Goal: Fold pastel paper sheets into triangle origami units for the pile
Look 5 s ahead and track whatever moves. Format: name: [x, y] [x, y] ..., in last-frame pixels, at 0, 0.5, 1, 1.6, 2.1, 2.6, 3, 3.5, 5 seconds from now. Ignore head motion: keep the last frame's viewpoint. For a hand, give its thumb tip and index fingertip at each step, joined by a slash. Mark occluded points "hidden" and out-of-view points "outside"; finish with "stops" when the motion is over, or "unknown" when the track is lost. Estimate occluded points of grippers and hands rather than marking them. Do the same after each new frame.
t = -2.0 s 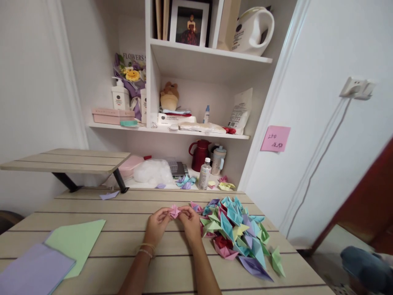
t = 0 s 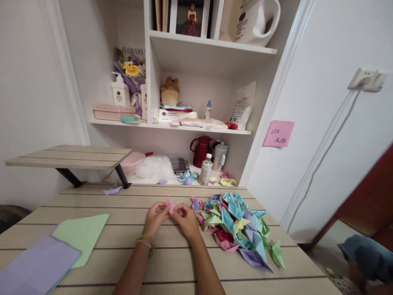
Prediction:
pink origami piece: [170, 206] [170, 207] [168, 204] [193, 197] [186, 202] stops
lavender paper sheet: [38, 265] [38, 265] [38, 265] [38, 265] [38, 265] outside [29, 271] [171, 203] [172, 201]
left hand: [171, 208]/[168, 206] [172, 208]/[172, 206] [169, 207]/[168, 203] [161, 202]/[163, 202] [157, 205]/[159, 205] [155, 204]/[157, 204] [156, 204]/[158, 204] [155, 199]/[164, 200] [157, 201]/[157, 202]
right hand: [173, 212]/[174, 212] [177, 209]/[181, 206] [177, 208]/[178, 206] [188, 205]/[191, 200] [156, 217]/[152, 212] [40, 283]/[73, 240] [74, 242]/[80, 240] [185, 210]/[189, 208] [183, 207]/[182, 210]

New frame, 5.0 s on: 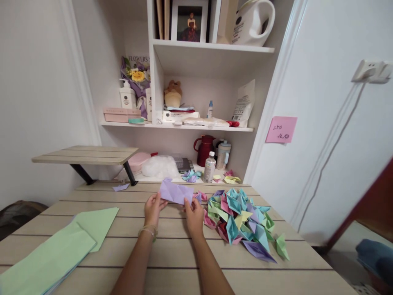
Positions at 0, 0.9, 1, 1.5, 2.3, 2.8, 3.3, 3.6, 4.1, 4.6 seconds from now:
left hand: [163, 194]/[162, 196] [169, 198]/[168, 194] [170, 199]/[170, 194] [177, 204]/[176, 201] [170, 197]/[172, 201] [171, 199]/[170, 194] [172, 201]/[172, 195] [175, 201]/[174, 197] [176, 202]/[176, 198] [172, 199]/[171, 198]
right hand: [187, 200]/[186, 203] [179, 213]/[175, 202] [180, 211]/[176, 203] [183, 203]/[186, 197] [183, 202]/[182, 201] [177, 212]/[179, 195] [177, 211]/[176, 203] [184, 201]/[185, 202] [185, 200]/[185, 201] [180, 203]/[180, 200]

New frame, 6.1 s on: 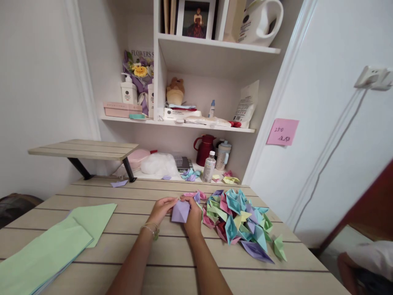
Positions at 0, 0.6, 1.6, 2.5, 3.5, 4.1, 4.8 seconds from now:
lavender paper sheet: [181, 211] [177, 208] [177, 204] [179, 208] [179, 206] [175, 206] [181, 193]
right hand: [186, 208]/[181, 202] [183, 208]/[181, 203] [185, 199]/[182, 201] [187, 200]/[188, 201] [186, 200]/[184, 198] [186, 199]/[188, 191] [188, 197]/[185, 198]

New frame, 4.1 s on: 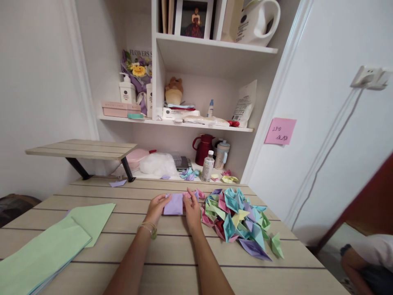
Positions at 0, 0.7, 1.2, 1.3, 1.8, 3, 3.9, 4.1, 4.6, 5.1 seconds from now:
lavender paper sheet: [174, 205] [179, 192] [184, 196] [184, 196] [179, 196] [177, 202] [175, 204] [176, 203] stops
left hand: [172, 198]/[171, 196] [173, 199]/[172, 197] [174, 199]/[171, 198] [175, 200]/[172, 200] [174, 199]/[172, 197] [179, 208]/[177, 202] [174, 200]/[172, 199] stops
right hand: [184, 198]/[186, 190] [186, 196]/[183, 197] [183, 197]/[182, 197] [183, 197]/[182, 198] [183, 198]/[181, 201] [180, 201]/[181, 199] [182, 199]/[184, 196] [180, 201]/[180, 201] [181, 200]/[178, 195] [179, 202]/[178, 195]

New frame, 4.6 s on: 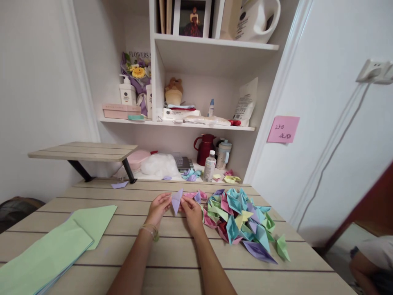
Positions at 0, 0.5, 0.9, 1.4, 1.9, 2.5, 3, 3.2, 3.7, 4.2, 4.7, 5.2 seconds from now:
lavender paper sheet: [176, 201] [178, 202] [179, 206] [179, 202] [174, 202] [179, 204] [180, 202] [178, 203] [181, 204] [177, 210] [176, 196] [178, 196]
left hand: [173, 200]/[171, 196] [174, 201]/[173, 197] [177, 201]/[176, 199] [175, 202]/[173, 196] [173, 200]/[171, 198] [177, 201]/[178, 201] [178, 201]/[179, 201] [176, 201]/[175, 194] [179, 203]/[180, 201] [179, 203]/[179, 203] [173, 198]/[171, 197] [179, 204]/[178, 202]

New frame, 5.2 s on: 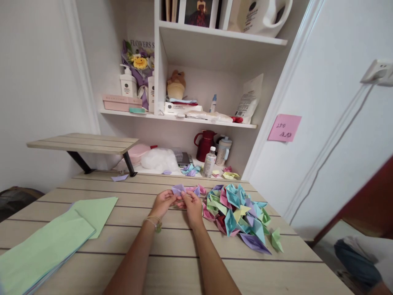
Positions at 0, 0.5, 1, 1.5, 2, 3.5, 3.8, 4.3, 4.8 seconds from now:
lavender paper sheet: [178, 190] [179, 192] [181, 193] [178, 200] [177, 196] [180, 196] stops

